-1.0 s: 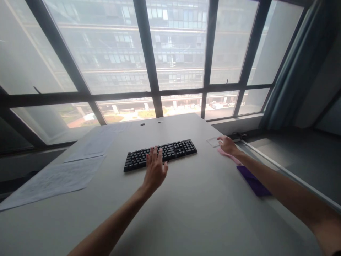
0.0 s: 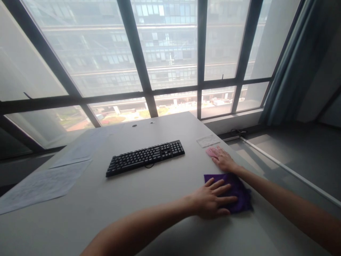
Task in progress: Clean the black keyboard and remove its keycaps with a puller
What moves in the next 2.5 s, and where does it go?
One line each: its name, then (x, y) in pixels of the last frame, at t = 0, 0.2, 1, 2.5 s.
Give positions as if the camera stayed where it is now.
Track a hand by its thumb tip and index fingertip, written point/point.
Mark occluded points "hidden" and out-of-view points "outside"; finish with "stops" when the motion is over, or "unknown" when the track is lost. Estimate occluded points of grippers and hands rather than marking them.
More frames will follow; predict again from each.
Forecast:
purple cloth: (229, 193) (182, 212) outside outside
pink brush: (213, 152) (212, 160) outside outside
white wipe: (208, 141) (208, 141) hidden (90, 241)
left hand: (231, 215)/(238, 199) (180, 241)/(193, 217) outside outside
right hand: (213, 158)/(211, 148) (213, 166)/(209, 157) (44, 255)/(17, 249) outside

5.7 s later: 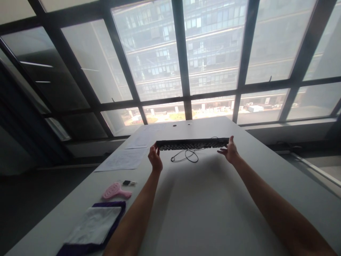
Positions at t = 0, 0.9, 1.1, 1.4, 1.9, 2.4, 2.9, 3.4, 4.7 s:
black keyboard: (192, 144) (192, 147) (192, 144) (193, 145) (192, 147) (191, 145) (190, 148) (193, 146) (183, 141)
left hand: (152, 147)/(156, 142) (152, 143)/(156, 140) (152, 136)/(156, 132) (169, 136)/(166, 127) (181, 142)/(177, 136) (201, 142)/(195, 138) (224, 134)/(220, 123) (179, 132)/(180, 128) (152, 142)/(153, 144)

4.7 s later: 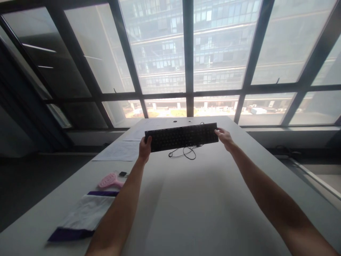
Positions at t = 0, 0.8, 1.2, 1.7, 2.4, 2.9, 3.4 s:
black keyboard: (182, 137) (184, 149) (188, 152) (199, 166) (204, 167) (202, 166) (201, 167)
left hand: (151, 136)/(151, 138) (162, 152)/(156, 156) (165, 153)/(159, 155) (188, 171)/(188, 160) (192, 177)/(199, 166) (175, 158)/(169, 152) (171, 158)/(166, 155)
right hand: (215, 130)/(216, 128) (207, 138)/(210, 139) (212, 143)/(213, 142) (226, 159)/(226, 154) (201, 160)/(200, 155) (224, 184)/(216, 161) (231, 168)/(230, 157)

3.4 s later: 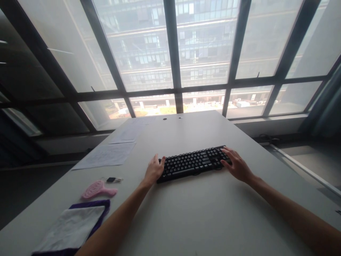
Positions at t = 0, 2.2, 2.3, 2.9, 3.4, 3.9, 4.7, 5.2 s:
black keyboard: (194, 163) (203, 173) stops
white wipe: (73, 227) (80, 230) (80, 231) (115, 213) (149, 185) (163, 175) stops
left hand: (163, 157)/(158, 154) (81, 214)/(86, 211) (82, 215)/(84, 214) (106, 205)/(105, 206) (155, 170)/(159, 167) (157, 171)/(160, 162) (168, 194)/(165, 168) (168, 192)/(165, 169)

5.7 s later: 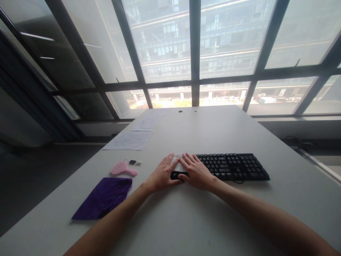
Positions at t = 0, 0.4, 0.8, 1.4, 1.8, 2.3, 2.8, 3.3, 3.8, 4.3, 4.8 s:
white wipe: (179, 163) (179, 163) (179, 164) (178, 165) (180, 168) (180, 168) (181, 165) (181, 168) (184, 167) stops
left hand: (181, 181)/(180, 158) (182, 181)/(180, 159) (182, 180)/(180, 160) (182, 181)/(179, 159) (181, 181)/(182, 163) (180, 179)/(183, 163) (181, 178)/(183, 161) (179, 176)/(184, 163) (180, 176)/(186, 165) (180, 176)/(186, 164) (181, 176)/(187, 166)
right hand: (178, 177)/(179, 158) (179, 177)/(179, 159) (178, 176)/(178, 159) (179, 176)/(179, 161) (178, 181)/(176, 164) (179, 174)/(178, 165) (182, 173)/(179, 161) (181, 178)/(178, 165) (184, 177)/(182, 164) (184, 177)/(182, 164) (185, 175)/(181, 167)

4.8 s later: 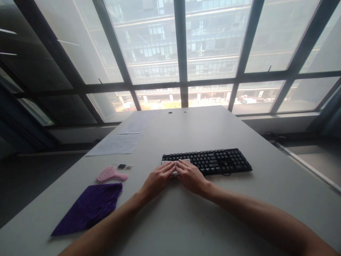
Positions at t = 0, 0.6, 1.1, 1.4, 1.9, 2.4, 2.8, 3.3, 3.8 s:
white wipe: (176, 167) (176, 167) (178, 168) (177, 167) (177, 168) (176, 167) (176, 164) (179, 161) (180, 161)
left hand: (173, 175)/(179, 165) (174, 175)/(179, 162) (175, 176)/(180, 165) (175, 175)/(179, 166) (175, 176)/(179, 165) (175, 175)/(177, 163) (173, 173)/(174, 160) (174, 171)/(177, 160) (180, 166)/(182, 155)
right hand: (177, 174)/(173, 167) (176, 176)/(172, 165) (179, 173)/(173, 168) (176, 175)/(177, 161) (177, 175)/(175, 164) (176, 174)/(175, 163) (178, 172)/(179, 162) (177, 168)/(181, 157) (178, 165)/(180, 155)

